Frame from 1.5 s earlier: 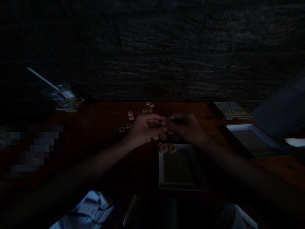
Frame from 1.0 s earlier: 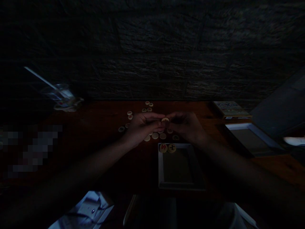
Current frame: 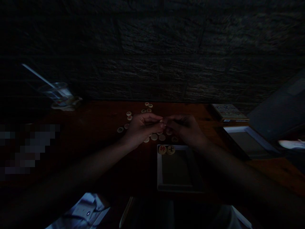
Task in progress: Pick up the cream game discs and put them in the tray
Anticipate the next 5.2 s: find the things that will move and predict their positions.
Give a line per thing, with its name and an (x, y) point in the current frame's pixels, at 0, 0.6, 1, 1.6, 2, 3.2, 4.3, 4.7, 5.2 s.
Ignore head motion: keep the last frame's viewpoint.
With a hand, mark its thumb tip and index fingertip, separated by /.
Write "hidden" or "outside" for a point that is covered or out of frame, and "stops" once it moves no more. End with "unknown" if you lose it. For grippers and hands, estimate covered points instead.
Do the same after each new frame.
left hand: (167, 126)/(164, 120) (169, 130)/(166, 120) (167, 127)/(165, 120) (164, 121)/(164, 117) (164, 120)/(164, 116) (164, 121)/(164, 120) (161, 115)/(164, 123) (164, 120)/(166, 125) (165, 123)/(167, 127)
right hand: (161, 122)/(162, 125) (161, 123)/(164, 123) (162, 122)/(164, 124) (161, 125)/(162, 121) (163, 119)/(162, 121) (160, 126)/(162, 122) (162, 127)/(160, 117) (160, 129)/(159, 120) (161, 130)/(158, 119)

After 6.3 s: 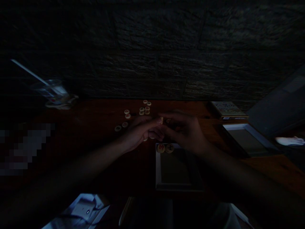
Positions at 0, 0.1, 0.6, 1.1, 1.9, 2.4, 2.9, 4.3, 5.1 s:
left hand: (163, 120)/(165, 127) (163, 119)/(165, 128) (163, 120)/(164, 127) (163, 121)/(165, 124) (167, 128)/(164, 123) (167, 128)/(166, 125) (164, 129)/(165, 117) (161, 120)/(164, 116) (163, 127)/(164, 115)
right hand: (159, 128)/(156, 116) (159, 129)/(156, 116) (159, 129)/(157, 116) (160, 128)/(157, 117) (161, 123)/(158, 118) (163, 120)/(159, 118) (158, 124)/(162, 122) (160, 121)/(159, 122) (162, 122)/(159, 120)

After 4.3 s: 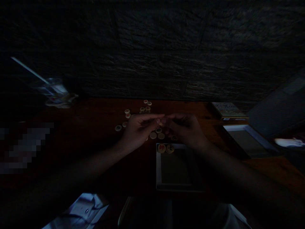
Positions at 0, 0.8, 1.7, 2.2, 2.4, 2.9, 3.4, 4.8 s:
cream game disc with red character: (162, 121) (162, 120) (163, 117) (162, 121) (162, 122) (171, 117) (183, 149) hidden
left hand: (162, 120)/(165, 116) (164, 127)/(164, 115) (164, 117)/(164, 120) (162, 118)/(163, 121) (163, 119)/(162, 122) (161, 118)/(163, 123) (170, 129)/(171, 133) (170, 131)/(171, 133)
right hand: (161, 121)/(160, 122) (163, 122)/(160, 120) (163, 124)/(161, 116) (161, 127)/(159, 118) (160, 129)/(158, 121) (172, 125)/(170, 118) (190, 154)/(183, 150) (180, 155)/(171, 151)

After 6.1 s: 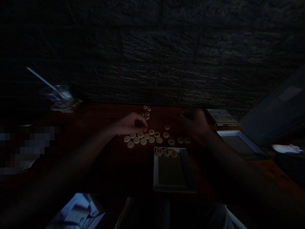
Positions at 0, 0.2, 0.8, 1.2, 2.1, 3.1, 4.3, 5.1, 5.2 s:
left hand: (147, 130)/(147, 129) (147, 136)/(147, 133) (151, 137)/(150, 135) (151, 134)/(152, 134) (146, 140)/(147, 139) (135, 139)/(135, 135) (118, 143)/(127, 143) (131, 146)/(133, 148) (131, 146)/(133, 147)
right hand: (180, 117)/(177, 118) (169, 125)/(168, 128) (161, 137)/(161, 141) (164, 131)/(161, 133) (156, 139)/(151, 141) (177, 115)/(174, 116) unknown

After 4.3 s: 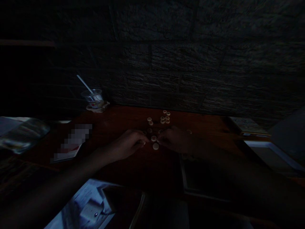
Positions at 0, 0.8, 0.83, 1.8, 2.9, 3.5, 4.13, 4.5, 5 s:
left hand: (144, 143)/(152, 144) (156, 147)/(156, 149) (156, 147)/(156, 148) (150, 120)/(151, 123) (200, 136)/(198, 132) (200, 134)/(197, 129) (202, 138)/(201, 128) (200, 133)/(200, 130) (202, 142)/(203, 134)

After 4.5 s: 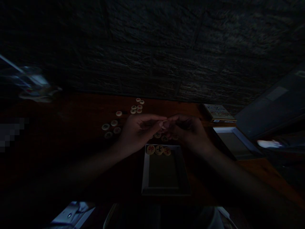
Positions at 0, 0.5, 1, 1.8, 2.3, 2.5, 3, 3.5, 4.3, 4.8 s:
left hand: (165, 123)/(168, 120) (169, 134)/(171, 124) (167, 125)/(168, 118) (167, 120)/(167, 128) (168, 123)/(168, 129) (169, 126)/(168, 129) (169, 124)/(168, 130) (169, 123)/(168, 129) (169, 123)/(168, 123) (170, 128)/(167, 120)
right hand: (163, 125)/(164, 126) (161, 129)/(166, 128) (163, 125)/(164, 123) (165, 131)/(162, 118) (164, 132)/(162, 118) (164, 132)/(161, 118) (164, 132)/(161, 119) (164, 132)/(161, 119) (166, 131)/(164, 122) (164, 126)/(167, 122)

